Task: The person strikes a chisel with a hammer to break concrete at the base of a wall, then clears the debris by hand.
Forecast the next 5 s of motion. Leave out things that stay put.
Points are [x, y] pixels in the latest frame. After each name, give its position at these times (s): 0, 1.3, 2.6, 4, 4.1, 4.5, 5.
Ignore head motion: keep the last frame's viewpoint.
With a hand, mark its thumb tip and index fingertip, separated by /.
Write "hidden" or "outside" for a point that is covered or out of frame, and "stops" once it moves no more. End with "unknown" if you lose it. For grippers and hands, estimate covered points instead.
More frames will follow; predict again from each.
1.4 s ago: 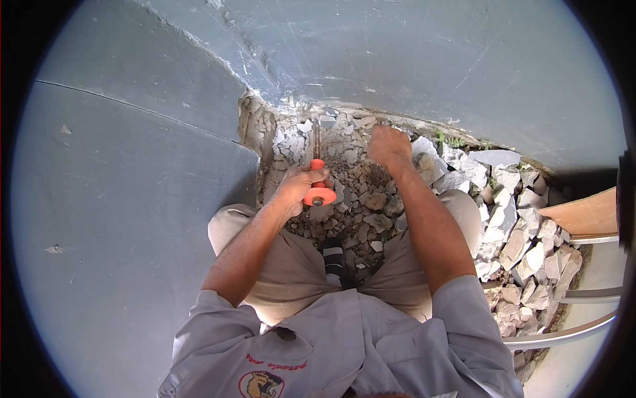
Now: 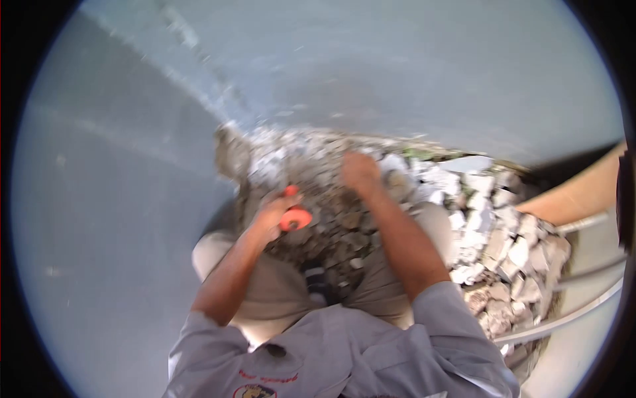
steel chisel with orange grip and hand guard: [291, 194] [356, 176] [344, 173] [347, 172] [348, 172] [349, 171] [343, 175]
left hand: [298, 197]/[297, 197] [358, 177]/[357, 188] [334, 200]/[351, 183] [351, 170]/[359, 173] [351, 172]/[358, 176] [344, 186]/[354, 188] [347, 207]/[353, 198]

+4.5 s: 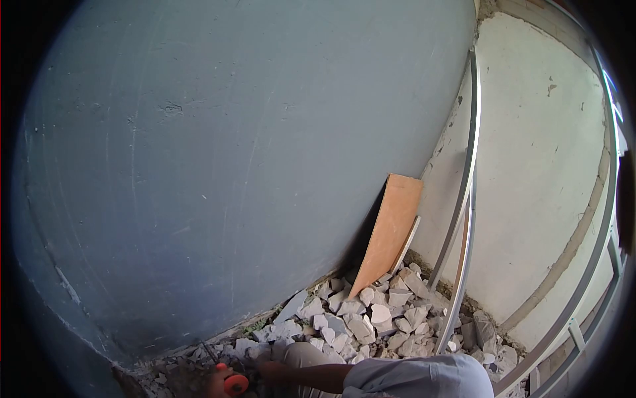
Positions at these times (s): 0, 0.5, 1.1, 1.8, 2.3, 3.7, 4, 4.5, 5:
steel chisel with orange grip and hand guard: [223, 368] [223, 373] [219, 375] [211, 377] [201, 392] outside outside outside [191, 394]
left hand: [228, 378]/[234, 376] [241, 388]/[240, 382] [239, 392]/[239, 386] [222, 377]/[224, 379] [210, 390]/[213, 393] outside outside [197, 396]/[198, 396] outside/[203, 386]

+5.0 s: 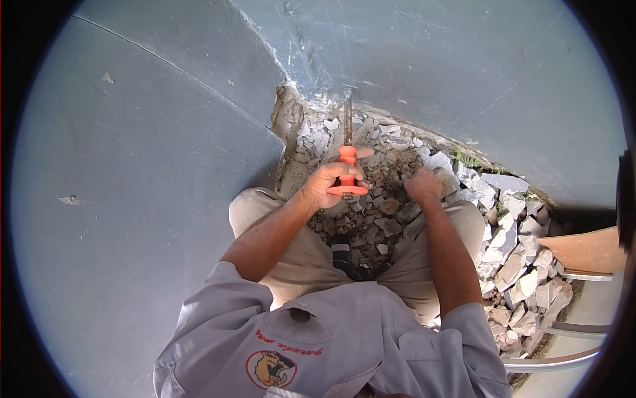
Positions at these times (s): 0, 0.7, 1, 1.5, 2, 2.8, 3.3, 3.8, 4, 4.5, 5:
steel chisel with orange grip and hand guard: [348, 150] [346, 158] [343, 156] [348, 159] [340, 156] [337, 156] [333, 156] [331, 155] [331, 156] [328, 154] [326, 154]
left hand: [352, 171]/[368, 154] [363, 168]/[369, 169] [362, 164]/[365, 171] [367, 171]/[364, 175] [359, 165]/[358, 167] [354, 158]/[353, 163] [349, 156]/[342, 156] [347, 157]/[346, 156] [346, 157]/[348, 157] [346, 156]/[342, 155] [341, 157]/[342, 157]

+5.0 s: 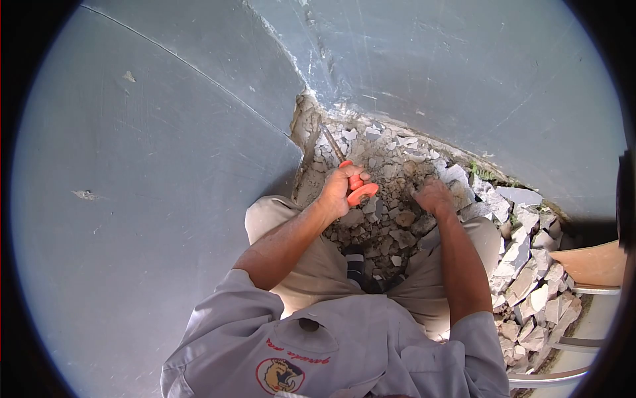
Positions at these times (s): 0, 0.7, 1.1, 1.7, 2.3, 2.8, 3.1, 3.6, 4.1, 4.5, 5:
left hand: [360, 167]/[360, 167] [359, 170]/[355, 168] [356, 166]/[348, 166] [357, 167]/[349, 166] [356, 165]/[349, 169] [356, 166]/[348, 170] [356, 167]/[351, 167] [352, 164]/[348, 167] [352, 164]/[349, 165] [351, 163]/[345, 166] [349, 161]/[343, 163]

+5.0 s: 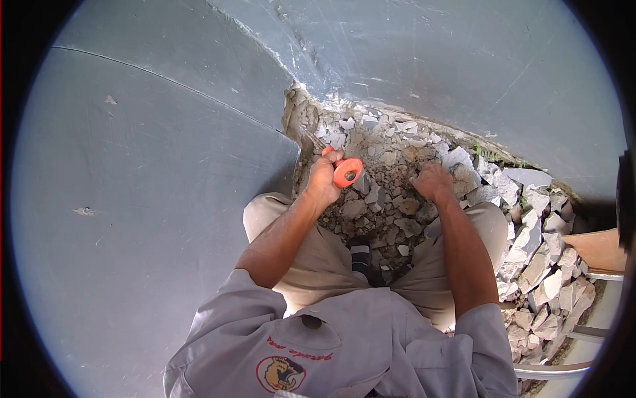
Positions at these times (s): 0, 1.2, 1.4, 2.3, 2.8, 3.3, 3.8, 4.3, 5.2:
steel chisel with orange grip and hand guard: [328, 152] [326, 151] [326, 151] [322, 145] [322, 143] [317, 142] [312, 134] [319, 139] [310, 137]
left hand: [341, 152]/[335, 154] [339, 151]/[333, 154] [339, 150]/[333, 153] [331, 141]/[327, 143] [326, 139]/[325, 139] [323, 138]/[319, 137] [316, 128]/[316, 127] [322, 134]/[323, 131] [311, 130]/[311, 127]

